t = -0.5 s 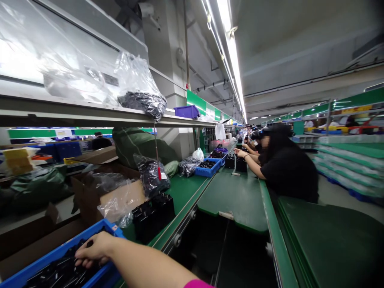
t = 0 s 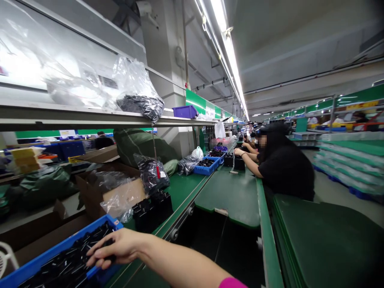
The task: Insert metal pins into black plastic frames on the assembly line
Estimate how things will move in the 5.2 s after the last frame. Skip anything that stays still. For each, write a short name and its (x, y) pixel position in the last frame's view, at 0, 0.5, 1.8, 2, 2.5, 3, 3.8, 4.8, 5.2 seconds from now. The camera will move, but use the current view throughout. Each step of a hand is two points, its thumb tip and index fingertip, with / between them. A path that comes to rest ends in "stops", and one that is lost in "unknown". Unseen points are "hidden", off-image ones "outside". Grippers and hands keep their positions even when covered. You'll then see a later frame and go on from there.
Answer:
handful of black-capped metal pins: (108, 253) outside hidden hidden outside hidden hidden hidden outside
right hand: (90, 264)/(88, 260) outside unknown

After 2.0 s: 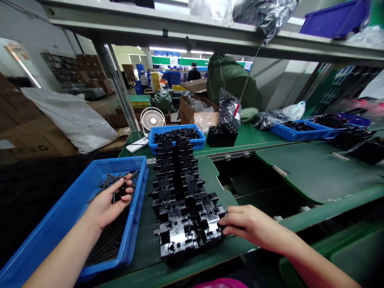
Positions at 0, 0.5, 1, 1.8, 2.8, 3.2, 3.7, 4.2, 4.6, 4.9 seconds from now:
handful of black-capped metal pins: (119, 192) (121, 191) (122, 189) (120, 195) (114, 193) (127, 195) hidden hidden hidden hidden
handful of black-capped metal pins: (224, 224) (226, 198) hidden hidden hidden (230, 201) (220, 201) hidden hidden hidden
right hand: (226, 231)/(219, 227) (224, 185)/(220, 191) (219, 194)/(217, 199) (216, 197)/(216, 200) (217, 192)/(218, 197) (222, 204)/(226, 210) (217, 202)/(217, 204) (212, 190)/(210, 190) (208, 196)/(210, 194) (214, 192)/(213, 194)

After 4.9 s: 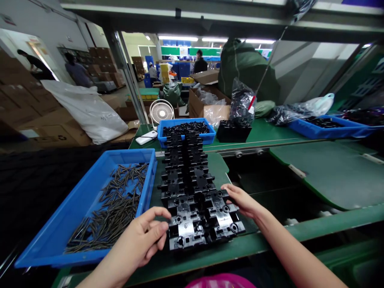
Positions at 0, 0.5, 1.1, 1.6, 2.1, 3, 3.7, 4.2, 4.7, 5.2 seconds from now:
handful of black-capped metal pins: hidden hidden (142, 182) (147, 185) (148, 183) (150, 180) hidden hidden hidden (152, 176)
handful of black-capped metal pins: hidden (229, 192) (188, 188) (201, 180) (212, 173) (209, 176) hidden hidden hidden hidden
left hand: (170, 220)/(169, 221) (185, 240)/(185, 247) (150, 175)/(152, 172) (155, 175)/(158, 174) (174, 193)/(172, 191) (154, 181)/(157, 173) unknown
right hand: (223, 189)/(222, 191) (229, 186)/(227, 184) (189, 187)/(184, 186) (173, 207)/(169, 201) (213, 170)/(209, 171) (208, 180)/(206, 175) (218, 177)/(215, 181) (202, 174)/(207, 176) (215, 172)/(213, 165) (213, 173)/(214, 169)

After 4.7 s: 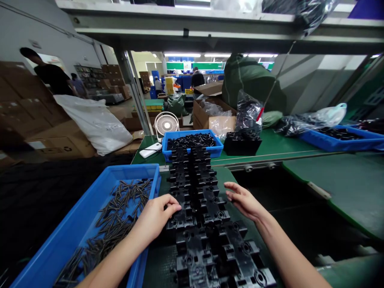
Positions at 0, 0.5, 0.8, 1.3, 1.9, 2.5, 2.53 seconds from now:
handful of black-capped metal pins: hidden (156, 200) (158, 198) (167, 195) (157, 198) (162, 184) (162, 185)
left hand: (180, 205)/(177, 207) (160, 198)/(162, 188) (161, 195)/(164, 188) (171, 187)/(169, 193) (164, 184)/(166, 184) (162, 179)/(163, 182) (163, 179)/(164, 182)
right hand: (227, 194)/(224, 184) (225, 194)/(224, 188) (222, 195)/(219, 191) (228, 188)/(224, 192) (209, 187)/(211, 188) (200, 144)/(201, 144) (199, 144)/(201, 144)

